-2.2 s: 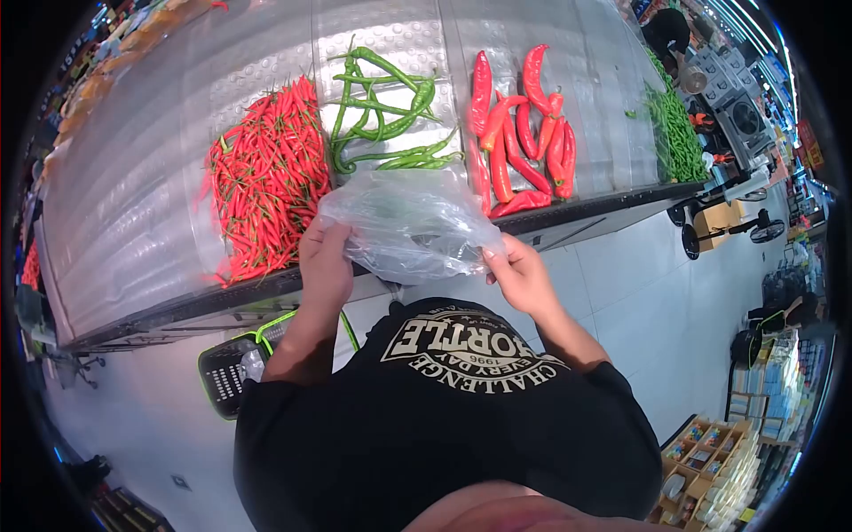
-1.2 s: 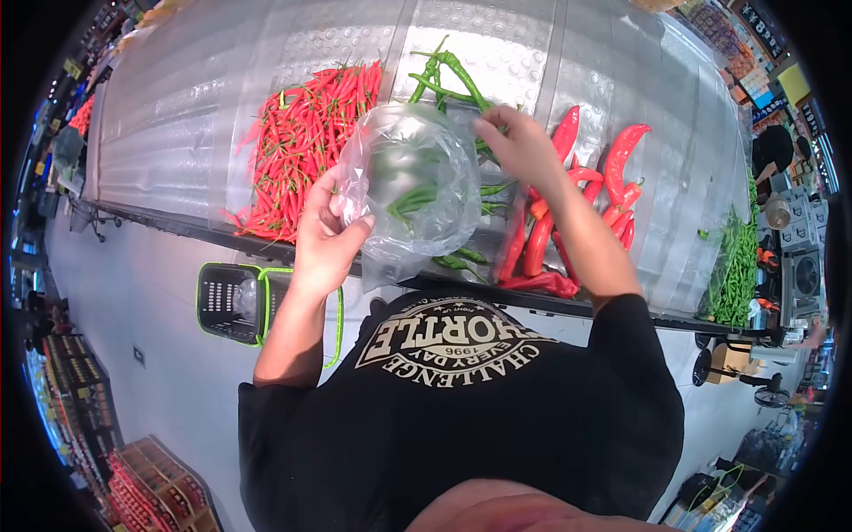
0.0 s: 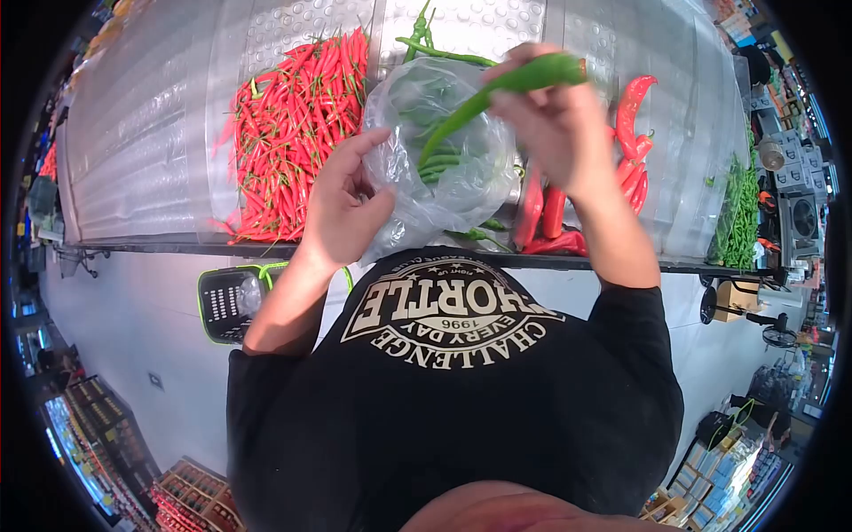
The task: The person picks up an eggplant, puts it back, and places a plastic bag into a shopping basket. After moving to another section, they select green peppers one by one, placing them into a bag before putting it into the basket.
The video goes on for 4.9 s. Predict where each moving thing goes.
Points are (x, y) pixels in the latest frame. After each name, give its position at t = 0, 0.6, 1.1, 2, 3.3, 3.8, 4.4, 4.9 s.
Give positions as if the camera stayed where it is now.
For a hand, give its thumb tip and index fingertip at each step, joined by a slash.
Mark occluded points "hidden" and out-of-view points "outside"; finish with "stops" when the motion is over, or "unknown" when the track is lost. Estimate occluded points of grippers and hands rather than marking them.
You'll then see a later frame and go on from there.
clear plastic bag: (437, 153) (406, 157) (402, 162) (405, 156) (392, 171) (399, 158) stops
long green pepper: (490, 93) (385, 145) (383, 147) (393, 146) (386, 150) (389, 144) (399, 141) (391, 142)
long green pepper: (439, 88) (439, 88) (440, 88) (568, 106) (400, 132) (431, 119) (438, 118) (430, 117)
long green pepper: (446, 55) (446, 55) (446, 55) (446, 55) (446, 55) (463, 104) (550, 110) (514, 100)
left hand: (383, 191)/(382, 137) (366, 199)/(352, 143) (360, 203)/(349, 149) (363, 193)/(351, 139) (360, 202)/(349, 141) (363, 193)/(345, 136) stops
right hand: (505, 94)/(511, 59) (500, 87)/(500, 79) (486, 97)/(487, 109) (604, 98)/(599, 106) (415, 159)/(427, 155) (477, 115)/(477, 106) (578, 101)/(554, 95) (557, 93)/(550, 83)

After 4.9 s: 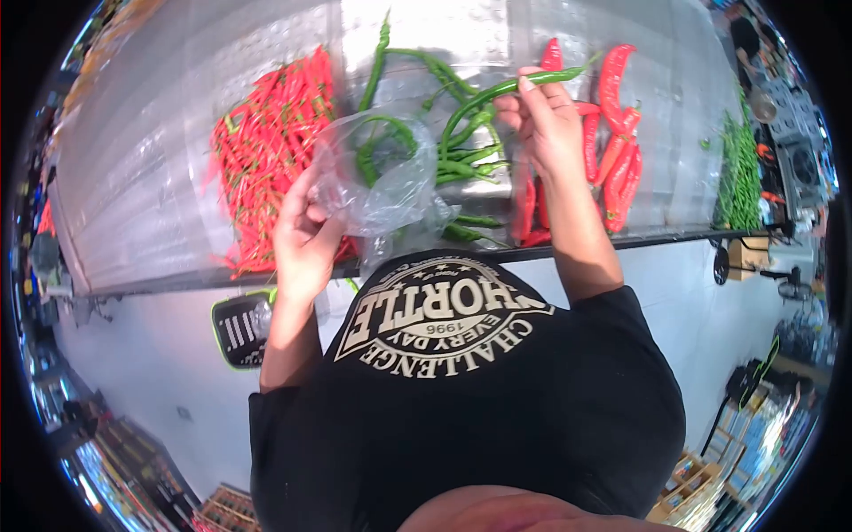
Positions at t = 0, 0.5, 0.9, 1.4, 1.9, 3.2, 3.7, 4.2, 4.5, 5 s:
long green pepper: (485, 96) (393, 133) (391, 139) (387, 163) (396, 158) hidden hidden hidden hidden hidden
long green pepper: hidden hidden hidden (420, 112) (425, 105) (384, 156) (392, 162) (393, 157) hidden hidden
long green pepper: hidden hidden hidden hidden (453, 154) hidden hidden (448, 167) (469, 137) (515, 74)
left hand: (341, 216)/(318, 165) (342, 222)/(317, 172) (342, 224)/(317, 170) (338, 220)/(310, 163) (332, 222)/(304, 168) (342, 223)/(314, 164) (336, 224)/(306, 166) (329, 219)/(304, 163) (323, 221)/(300, 166) (329, 216)/(303, 162)
right hand: (527, 81)/(519, 72) (393, 136)/(390, 130) (382, 152)/(388, 147) (391, 183)/(406, 177) (422, 112)/(428, 111) (385, 165)/(390, 156) (394, 159)/(396, 150) (462, 180)/(463, 161) (492, 143)/(498, 132) (572, 109)/(577, 97)

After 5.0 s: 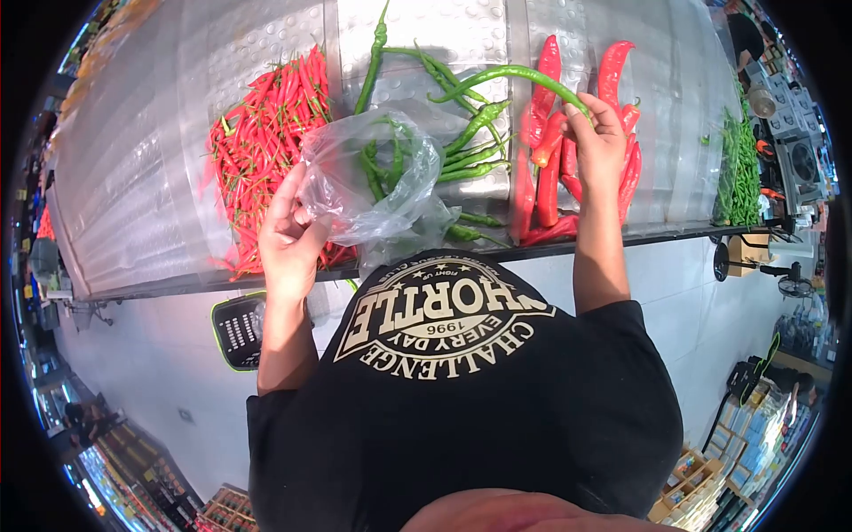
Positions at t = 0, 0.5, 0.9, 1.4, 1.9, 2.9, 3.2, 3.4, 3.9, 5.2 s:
long green pepper: (513, 72) (504, 69) (421, 100) (366, 164) (374, 161) hidden hidden hidden hidden hidden
long green pepper: (463, 233) (463, 233) (463, 233) (463, 233) (463, 233) (463, 233) (463, 233) (463, 233) (460, 234) (518, 128)
right hand: (572, 107)/(576, 95) (567, 106)/(571, 91) (485, 112)/(479, 87) (378, 156)/(379, 140) (389, 156)/(393, 144) (472, 233)/(470, 211) (483, 232)/(481, 207) (473, 246)/(471, 223) (470, 243)/(474, 223) (570, 182)/(559, 174)

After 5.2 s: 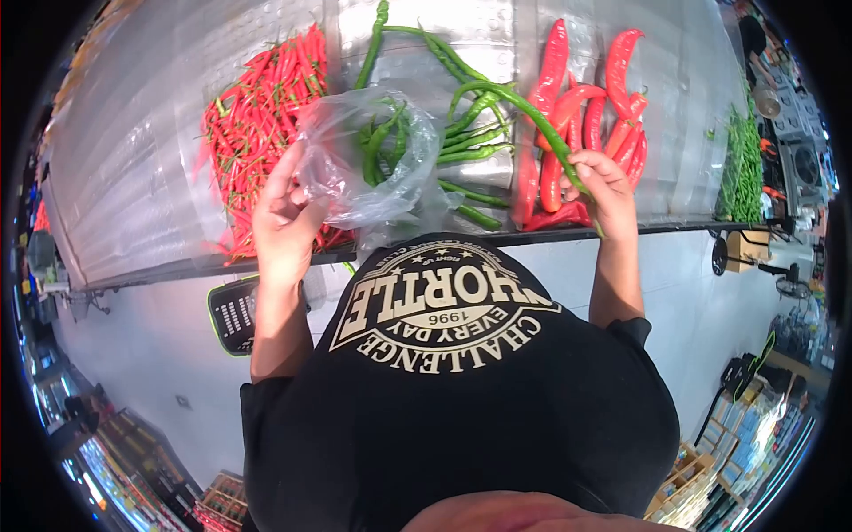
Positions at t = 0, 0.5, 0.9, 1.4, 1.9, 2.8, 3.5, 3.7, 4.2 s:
long green pepper: (526, 109) (518, 77) (414, 142) (380, 152) (391, 154) hidden hidden hidden hidden
long green pepper: (471, 194) (471, 194) (471, 194) (471, 194) (471, 194) (451, 162) (546, 107) (556, 118) (411, 92)
right hand: (578, 167)/(567, 159) (538, 116)/(535, 82) (429, 87)/(426, 91) (377, 167)/(392, 158) (474, 177)/(479, 168) (473, 184)/(477, 172) (581, 137)/(566, 125) (588, 130)/(555, 105) (433, 87)/(420, 79)

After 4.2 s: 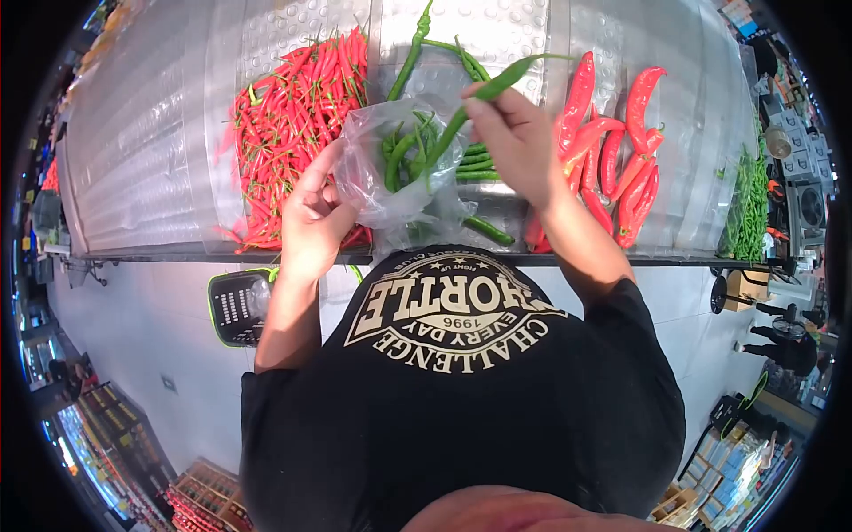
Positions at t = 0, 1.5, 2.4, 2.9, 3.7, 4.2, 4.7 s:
long green pepper: (469, 108) (390, 148) (391, 146) (386, 149) stops
long green pepper: (477, 166) (478, 168) (518, 97) (527, 100) (416, 158) hidden hidden
long green pepper: (474, 158) (474, 158) (474, 158) (474, 158) (477, 165) (479, 167) (491, 149)
right hand: (475, 105)/(462, 96) (507, 166)/(502, 157) (577, 118)/(571, 120) (600, 117)/(589, 117) (411, 148)/(429, 145) (508, 168)/(507, 162) (533, 151)/(526, 135)

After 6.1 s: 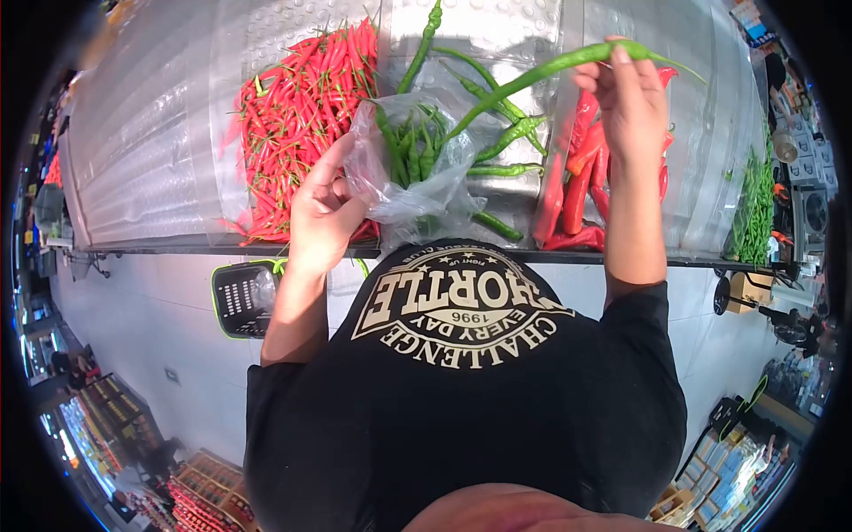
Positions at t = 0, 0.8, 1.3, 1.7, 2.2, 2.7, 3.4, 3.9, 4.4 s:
clear plastic bag: (410, 160) (409, 166) (413, 158) (429, 175) (374, 225) (380, 166) (436, 163) (414, 171) (441, 161)
long green pepper: (530, 78) (412, 133) (409, 134) hidden hidden hidden hidden hidden hidden
long green pepper: (498, 170) (498, 170) (498, 170) (498, 170) (498, 170) (498, 170) (482, 170) (503, 171) (587, 96)
left hand: (368, 197)/(352, 137) (370, 197)/(354, 138) (368, 194)/(357, 137) (342, 229)/(351, 198) (292, 250)/(285, 245) (279, 148)/(271, 133) (388, 192)/(363, 151) (397, 199)/(395, 191) (433, 224)/(433, 217)
right hand: (619, 52)/(604, 41) (426, 143)/(436, 134) (461, 111)/(466, 121) (535, 126)/(525, 141) (470, 218)/(466, 235) (490, 106)/(478, 119) (519, 175)/(512, 166) (540, 174)/(535, 159) (656, 140)/(650, 125)

